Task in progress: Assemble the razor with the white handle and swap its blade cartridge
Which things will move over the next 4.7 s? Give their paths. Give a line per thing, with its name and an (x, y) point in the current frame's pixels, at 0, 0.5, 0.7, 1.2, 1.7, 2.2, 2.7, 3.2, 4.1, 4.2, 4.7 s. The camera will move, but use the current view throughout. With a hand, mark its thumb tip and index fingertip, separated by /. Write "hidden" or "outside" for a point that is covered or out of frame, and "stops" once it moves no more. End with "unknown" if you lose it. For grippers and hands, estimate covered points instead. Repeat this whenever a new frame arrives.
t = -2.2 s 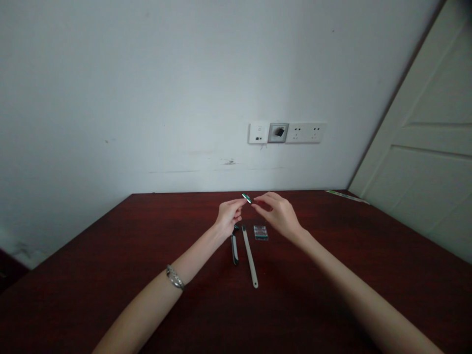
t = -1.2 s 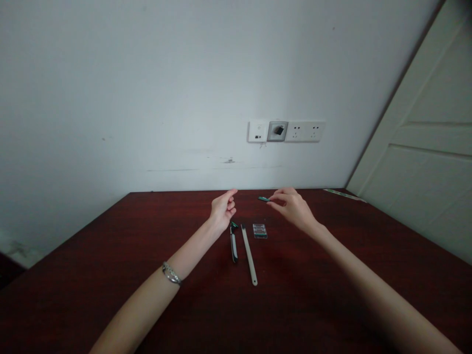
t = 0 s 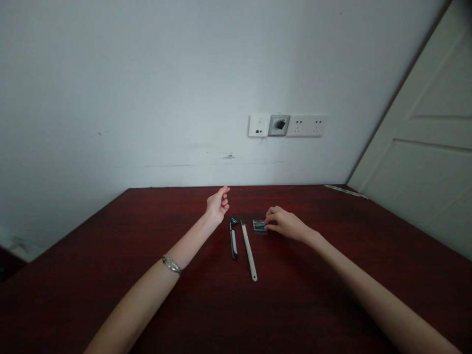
black and grey razor: (234, 239) (234, 239) (234, 239) (234, 239) (234, 239) (234, 239) (234, 239) (234, 239) (231, 237) (234, 228) (276, 211)
left hand: (229, 186)/(230, 189) (229, 185)/(230, 190) (229, 186)/(230, 190) (227, 186)/(227, 190) (227, 187)/(226, 191) (225, 188)/(226, 191) (230, 197)/(228, 200) (231, 238)/(222, 243) (234, 232)/(227, 236) (236, 224)/(231, 230) (279, 206)/(273, 213)
right hand: (266, 227)/(266, 227) (266, 227)/(265, 227) (265, 227)/(265, 227) (270, 216)/(269, 220) (268, 225)/(267, 228) (267, 227)/(265, 228) (267, 222)/(265, 225) (258, 227)/(257, 231) (266, 235)/(263, 235) (264, 233)/(261, 234) (273, 226)/(285, 229)

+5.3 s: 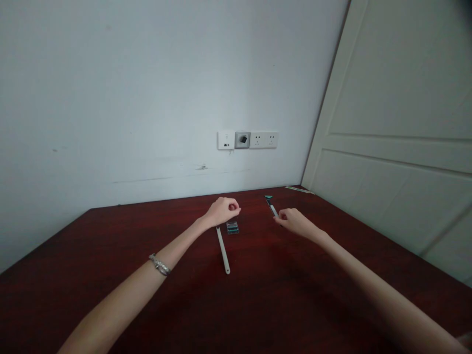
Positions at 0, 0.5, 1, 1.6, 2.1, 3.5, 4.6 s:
black and grey razor: (273, 208) (279, 221) stops
long white handle: (223, 249) (223, 249) (223, 249) (224, 252) (223, 251) (286, 216) (291, 225)
left hand: (239, 210)/(238, 213) (219, 223)/(221, 225) (217, 234)/(222, 233) (220, 251)/(226, 252) (222, 252)/(225, 255) (244, 218)/(245, 214) (233, 235)/(231, 211)
right hand: (274, 217)/(281, 225) (281, 228)/(289, 234) (279, 229)/(289, 235) (276, 228)/(285, 234) (257, 240)/(264, 246) (296, 229)/(300, 237) (297, 234)/(306, 241)

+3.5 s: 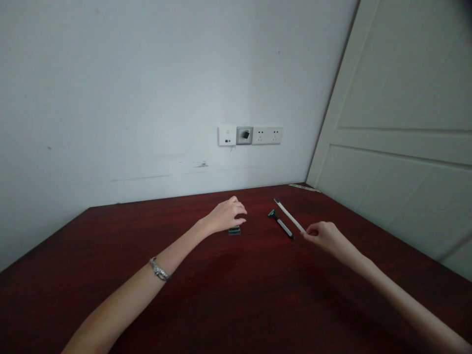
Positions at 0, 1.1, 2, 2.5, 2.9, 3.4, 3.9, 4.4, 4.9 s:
green razor blade cartridge: (233, 230) (233, 230) (257, 230) (280, 232) (312, 223) (303, 219) (303, 224) stops
long white handle: (291, 217) (297, 227) (299, 232) stops
clear plastic cartridge case: (235, 230) (234, 228) (257, 229) (280, 232) (312, 222) (303, 218) (303, 223) stops
left hand: (245, 221)/(247, 216) (233, 238)/(232, 212) (254, 241)/(257, 208) (269, 249)/(272, 211) (259, 242)/(262, 217) (256, 242)/(261, 221) (247, 243)/(253, 225) (207, 230)/(206, 214) (202, 226)/(196, 214)
right hand: (303, 233)/(307, 241) (304, 237)/(314, 245) (274, 244)/(267, 224) (285, 243)/(280, 228) (317, 229)/(309, 219) (308, 225)/(300, 216) (306, 220)/(299, 208) (249, 216)/(247, 215) (223, 225)/(223, 217)

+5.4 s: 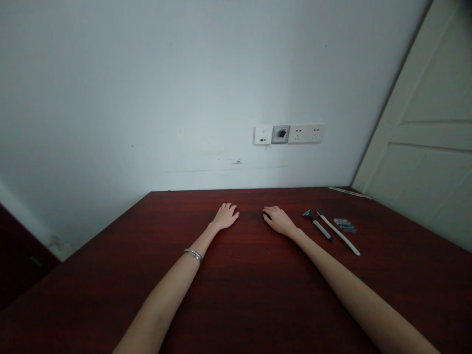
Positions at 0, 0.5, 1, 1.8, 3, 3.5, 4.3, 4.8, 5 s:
black and grey razor: (319, 225) (319, 225) (319, 225) (319, 225) (266, 204) (260, 205) (232, 220) (231, 225) (230, 226)
left hand: (238, 212)/(236, 206) (237, 212)/(236, 207) (237, 212)/(236, 207) (237, 213)/(236, 208) (266, 201)/(266, 205) (265, 200)/(263, 205) (235, 216)/(232, 220) (233, 223)/(229, 225) (232, 224)/(228, 227)
right hand: (264, 216)/(262, 211) (265, 215)/(262, 211) (284, 203)/(281, 197) (320, 228)/(322, 228) (269, 209)/(270, 212) (263, 211)/(265, 212) (318, 217)/(325, 222) (331, 228)/(335, 229) (331, 230)/(336, 231)

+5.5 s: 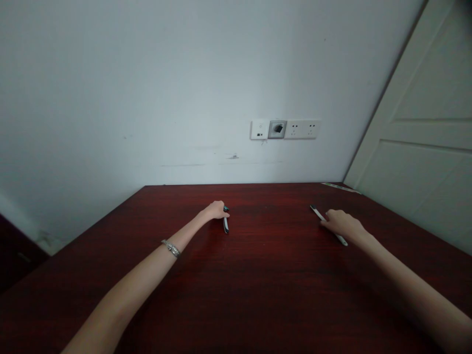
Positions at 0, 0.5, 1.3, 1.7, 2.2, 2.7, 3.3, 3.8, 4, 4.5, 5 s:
green razor blade cartridge: (340, 218) (340, 218) (340, 218) (340, 218) (340, 218) (340, 218) (340, 218) (339, 216) (339, 215) (338, 213) (275, 212)
black and grey razor: (226, 220) (225, 219) (232, 218) stops
long white handle: (328, 224) (327, 225) (272, 222) (255, 225) (255, 225) stops
clear plastic cartridge case: (340, 217) (340, 217) (340, 217) (340, 217) (340, 217) (340, 217) (340, 217) (339, 215) (338, 214) (337, 212) (275, 211)
left hand: (229, 217)/(222, 219) (228, 216)/(221, 219) (234, 215)/(228, 217) (238, 215)/(232, 218) (239, 212)/(229, 215) (237, 211)/(228, 214) (234, 209)/(226, 213) (224, 194)/(223, 201) stops
right hand: (322, 221)/(327, 222) (324, 222)/(327, 224) (270, 221)/(271, 222) (255, 224)/(255, 223) (255, 219)/(260, 222) (257, 226)/(262, 226) (250, 229)/(253, 230) (315, 202)/(319, 192) (332, 213)/(346, 202) (333, 214)/(342, 207) (273, 215)/(279, 205)

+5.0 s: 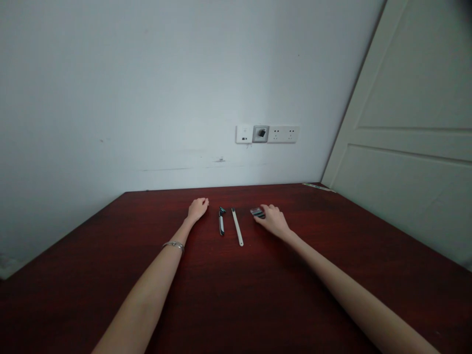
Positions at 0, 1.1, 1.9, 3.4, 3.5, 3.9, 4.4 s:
green razor blade cartridge: (258, 213) (248, 214) stops
clear plastic cartridge case: (257, 212) (248, 213) stops
left hand: (207, 199)/(208, 207) (209, 201)/(208, 205) (208, 200)/(208, 204) (218, 211)/(212, 214) (220, 213)/(214, 215) stops
right hand: (256, 217)/(262, 207) (247, 221)/(250, 212) (250, 215)/(248, 205) (260, 205)/(258, 202) stops

